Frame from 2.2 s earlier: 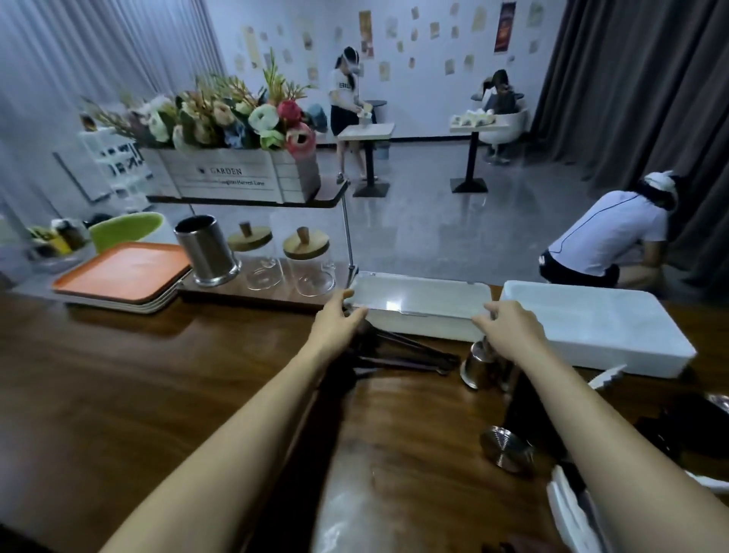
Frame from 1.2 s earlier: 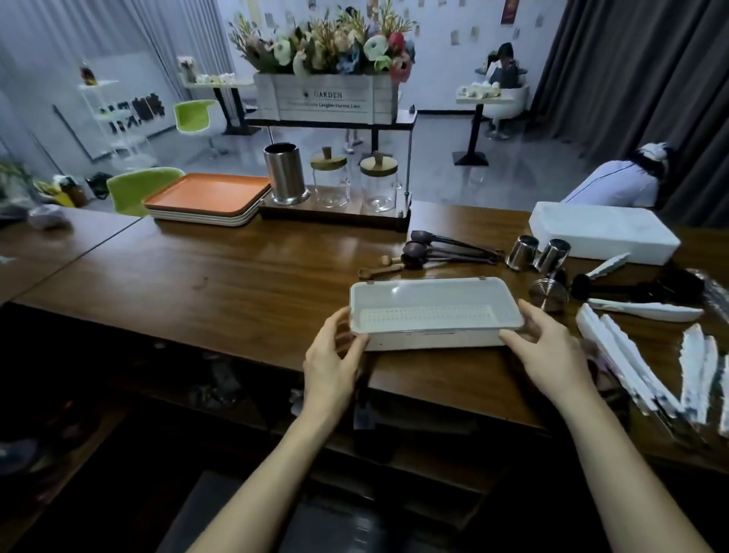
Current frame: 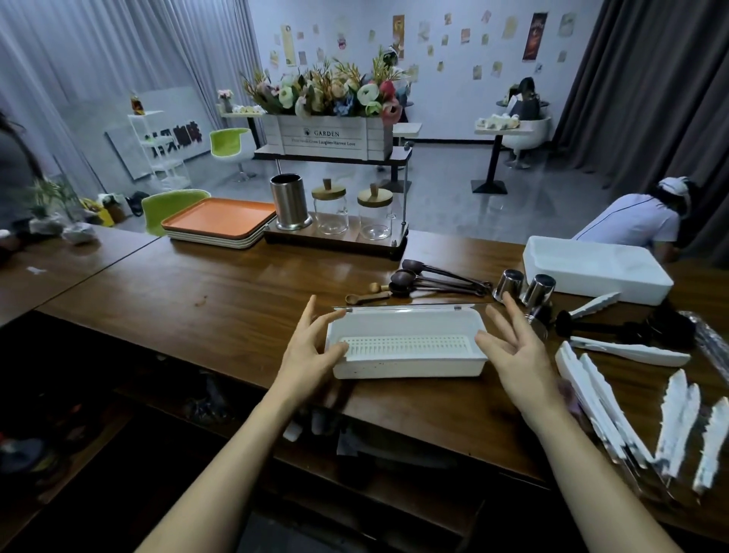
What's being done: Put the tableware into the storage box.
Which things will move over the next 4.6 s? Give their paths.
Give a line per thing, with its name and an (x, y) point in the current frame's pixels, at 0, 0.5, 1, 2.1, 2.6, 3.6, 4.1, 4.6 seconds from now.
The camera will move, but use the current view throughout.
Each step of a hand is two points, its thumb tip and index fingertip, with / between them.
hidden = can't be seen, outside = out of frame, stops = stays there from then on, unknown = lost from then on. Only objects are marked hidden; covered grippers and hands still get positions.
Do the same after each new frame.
white storage box with clear hinged lid: (408, 342) (407, 347) (405, 348) (460, 342) (459, 342) (442, 341) (448, 335) (443, 343)
white serving tongs: (638, 416) (638, 416) (638, 416) (638, 416) (626, 398) (557, 352) (459, 332) (439, 320)
left hand: (347, 345)/(348, 313) (367, 339)/(347, 293) (367, 365)/(342, 314) (436, 382)/(385, 321) (436, 383)/(387, 322) (421, 378)/(380, 321) (411, 365)/(376, 317) (396, 372)/(375, 321)
right hand: (478, 334)/(504, 292) (448, 356)/(460, 318) (441, 345)/(470, 320) (596, 411)/(670, 383) (622, 408)/(678, 380) (555, 374)/(567, 342) (480, 348)/(462, 320) (458, 326)/(443, 308)

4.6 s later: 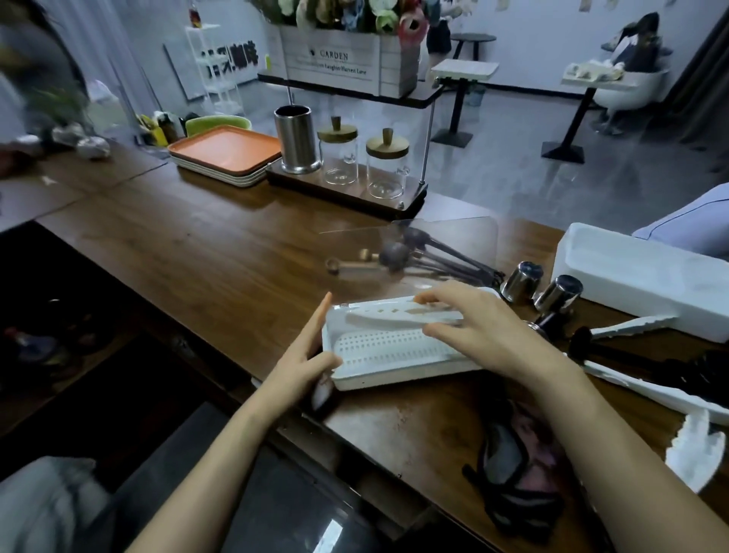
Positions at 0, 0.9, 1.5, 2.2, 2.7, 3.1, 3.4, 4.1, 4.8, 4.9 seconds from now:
white storage box with clear hinged lid: (408, 340) (416, 343) (399, 346) (404, 359) (412, 356) (405, 352) (396, 354) (393, 351) (402, 355) (402, 354)
white serving tongs: (404, 314) (406, 341) (411, 339) (428, 331) stops
white serving tongs: (604, 478) (604, 478) (604, 478) (604, 478) (604, 478) (604, 478) (588, 454) (582, 452) (568, 441) (575, 434)
left hand: (341, 362)/(335, 297) (344, 337)/(337, 291) (330, 340)/(333, 292) (347, 380)/(340, 297) (353, 374)/(343, 293) (348, 366)/(345, 284) (338, 375)/(342, 294) (336, 371)/(343, 299) (342, 369)/(348, 302) (342, 368)/(348, 302)
right hand: (425, 325)/(414, 300) (445, 356)/(428, 318) (438, 339)/(432, 321) (568, 436)/(680, 441) (576, 444)/(698, 430) (574, 448)/(695, 436) (563, 448)/(685, 438) (577, 436)/(647, 445) (593, 453)/(589, 464) (603, 445)/(599, 459)

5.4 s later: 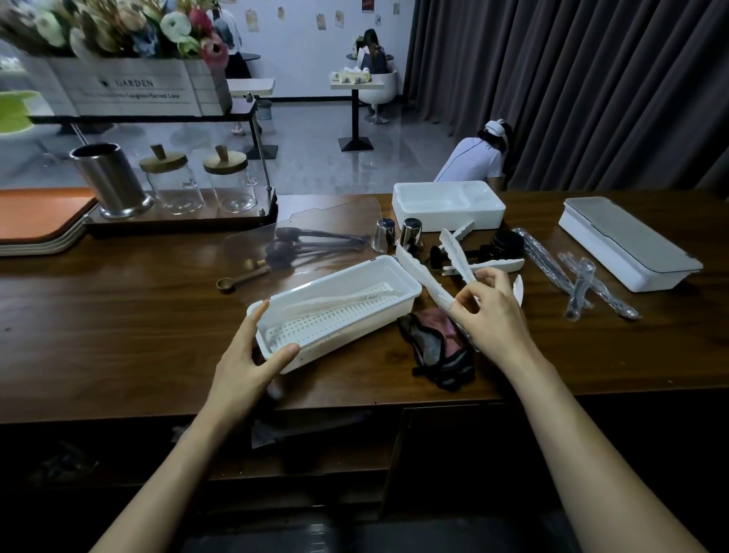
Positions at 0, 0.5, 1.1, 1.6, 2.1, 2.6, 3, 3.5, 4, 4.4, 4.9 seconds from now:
white storage box with clear hinged lid: (337, 311) (335, 309) (334, 307) (321, 308) (328, 307) (326, 307) (326, 309) (328, 318) (344, 314) (347, 307) (344, 305)
white serving tongs: (447, 279) (426, 265) (394, 261) (356, 282) (300, 288) (341, 312) (351, 315) (350, 310) (340, 306) stops
white serving tongs: (513, 299) (513, 299) (513, 299) (513, 299) (513, 299) (513, 299) (513, 299) (513, 299) (513, 299) (507, 302) (480, 298)
left hand: (296, 345)/(268, 297) (298, 345)/(267, 295) (297, 341)/(258, 288) (295, 340)/(244, 288) (296, 338)/(245, 288) (295, 342)/(248, 292) (294, 344)/(248, 291) (293, 347)/(250, 292) (283, 329)/(253, 291) (272, 318)/(262, 291) (285, 314)/(263, 280)
right hand: (451, 306)/(460, 311) (427, 308)/(447, 253) (406, 294)/(415, 250) (366, 292)/(367, 273) (305, 298)/(290, 286) (350, 314)/(344, 305) (372, 311)/(354, 304) (391, 301)/(375, 307) (460, 311)/(492, 283) (461, 323)/(516, 281) (469, 322)/(518, 288)

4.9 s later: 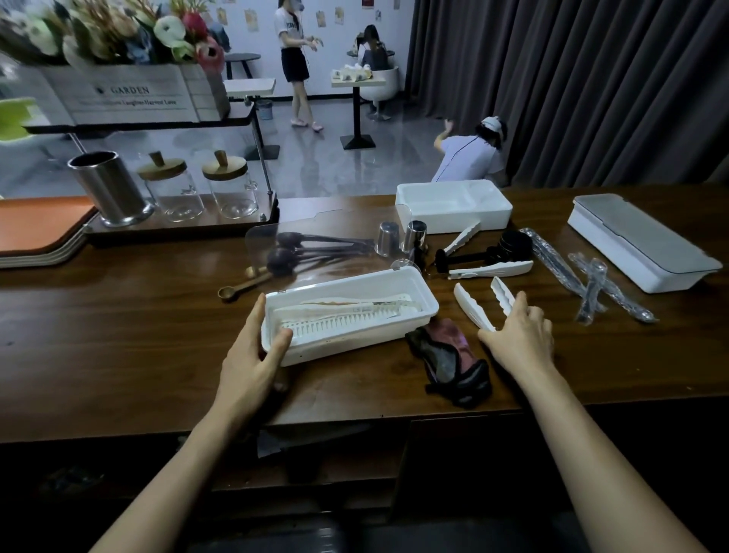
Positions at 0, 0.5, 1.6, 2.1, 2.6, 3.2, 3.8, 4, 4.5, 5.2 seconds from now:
white serving tongs: (490, 310) (489, 316) (299, 296) (317, 324) (322, 325) (330, 323) (344, 319) stops
white serving tongs: (477, 255) (477, 255) (477, 255) (477, 255) (477, 255) (477, 255) (477, 255) (477, 255) (479, 257) (488, 266)
left hand: (287, 327)/(264, 290) (290, 332)/(262, 291) (293, 333)/(265, 292) (293, 333)/(268, 292) (295, 334)/(270, 293) (291, 334)/(266, 292) (294, 331)/(274, 290) (298, 326)/(276, 288) (292, 317)/(270, 293) (296, 315)/(278, 293)
right hand: (477, 328)/(527, 292) (490, 331)/(501, 317) (308, 307)/(304, 289) (326, 326)/(327, 311) (330, 323)/(329, 316) (347, 309)/(342, 315) (437, 307)/(431, 298) (468, 287)/(461, 268) (460, 281)/(439, 239) (458, 276)/(447, 242)

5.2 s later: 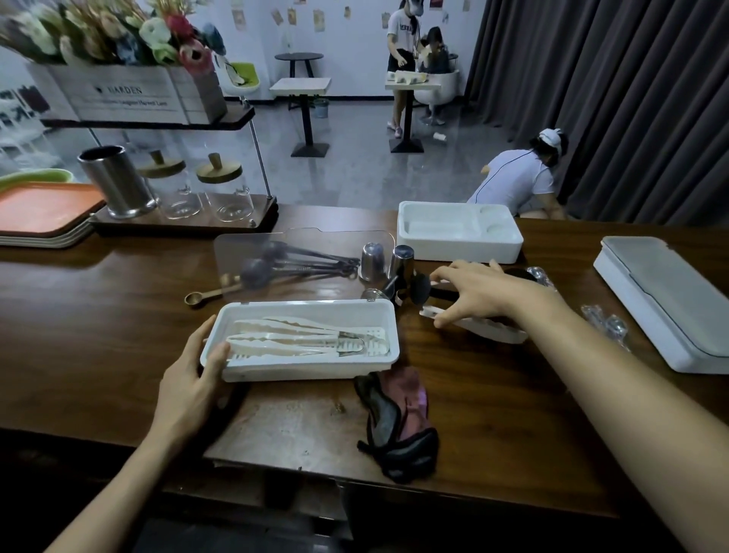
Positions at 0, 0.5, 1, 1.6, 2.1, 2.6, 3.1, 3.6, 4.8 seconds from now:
white serving tongs: (473, 310) (455, 325) (454, 315) (459, 300) (406, 293) (299, 328) (332, 330) (327, 331) (325, 215)
black coffee scoop with tamper end: (442, 293) (444, 312) (483, 316) stops
left hand: (223, 342)/(220, 313) (223, 343)/(223, 317) (223, 342)/(225, 318) (222, 343)/(225, 319) (216, 343)/(216, 313) (220, 353)/(218, 311) (216, 346)/(226, 330) (235, 287)/(216, 251) (201, 308)/(210, 298)
right hand: (431, 318)/(431, 275) (422, 341)/(414, 269) (426, 343)/(426, 302) (435, 319)/(430, 277) (371, 316)/(373, 265) (257, 337)/(261, 307) (305, 345)/(315, 321) (315, 313)/(321, 308) (393, 319)/(384, 311)

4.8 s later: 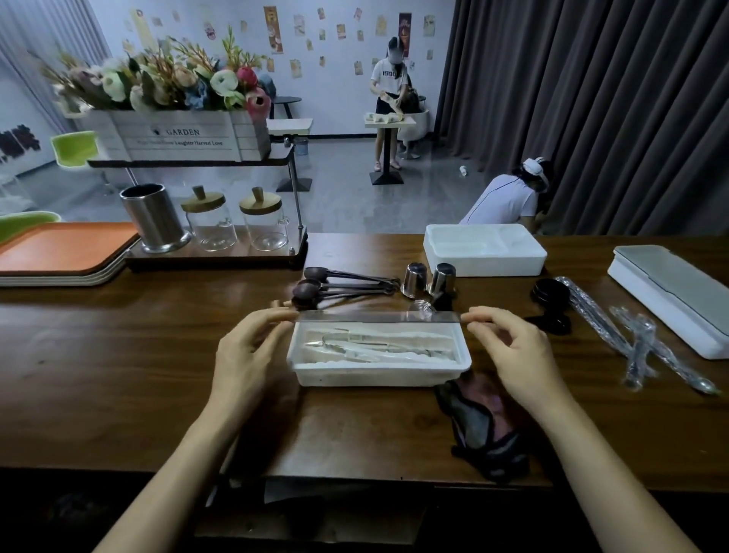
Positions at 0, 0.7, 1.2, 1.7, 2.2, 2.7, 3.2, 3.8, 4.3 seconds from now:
white storage box with clear hinged lid: (379, 351) (378, 348) (353, 251) (363, 233) (361, 243) stops
white storage box with closed grayish lid: (674, 296) (674, 296) (674, 296) (674, 296) (674, 296) (674, 296) (674, 296) (654, 301) (650, 335)
left hand: (286, 328)/(296, 317) (317, 360)/(309, 335) (294, 256)/(281, 237) (330, 225)/(310, 215) (331, 242)/(321, 237) (368, 229)/(362, 207) (590, 246)/(577, 219) (644, 320)/(626, 292) (615, 358)/(608, 336)
right hand: (473, 325)/(464, 318) (456, 355)/(453, 335) (404, 250)/(421, 230) (388, 236)/(409, 220) (384, 236)/(403, 230) (411, 229)/(423, 224) (629, 252)/(635, 245) (694, 323)/(685, 293) (689, 369)/(686, 326)

